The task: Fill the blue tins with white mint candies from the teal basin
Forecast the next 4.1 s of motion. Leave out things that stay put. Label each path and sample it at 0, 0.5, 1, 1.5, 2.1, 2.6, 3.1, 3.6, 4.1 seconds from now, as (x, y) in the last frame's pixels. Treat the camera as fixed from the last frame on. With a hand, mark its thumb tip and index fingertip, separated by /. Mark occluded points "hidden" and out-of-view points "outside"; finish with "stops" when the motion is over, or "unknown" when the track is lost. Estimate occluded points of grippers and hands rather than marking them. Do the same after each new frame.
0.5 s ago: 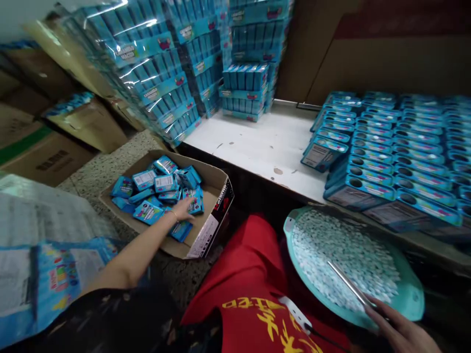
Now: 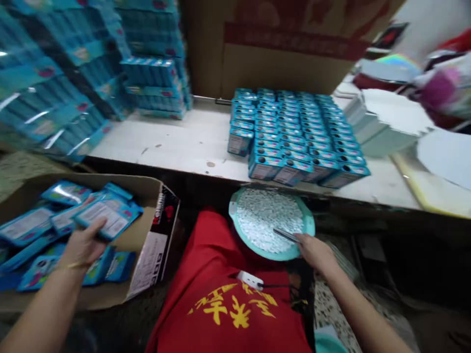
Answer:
blue candy tin: (108, 215) (226, 208) (252, 209) (258, 210) (241, 202) (254, 207) (251, 207) (240, 201) (257, 210)
narrow metal scoop: (287, 236) (264, 216) (280, 211) (288, 212) (270, 218) (282, 211) (292, 217) (269, 218) (282, 213)
left hand: (118, 217)/(108, 201) (232, 213)/(227, 205) (257, 217)/(258, 203) (260, 218)/(262, 204) (247, 209)/(244, 196) (258, 215)/(258, 201) (254, 213)/(255, 200) (245, 208)/(242, 195) (258, 216)/(261, 203)
right hand: (295, 241)/(290, 236) (268, 222)/(264, 216) (294, 218)/(287, 213) (299, 215)/(294, 214) (270, 223)/(267, 216) (294, 217)/(286, 214) (303, 224)/(297, 219) (274, 225)/(269, 218) (291, 217)/(287, 215)

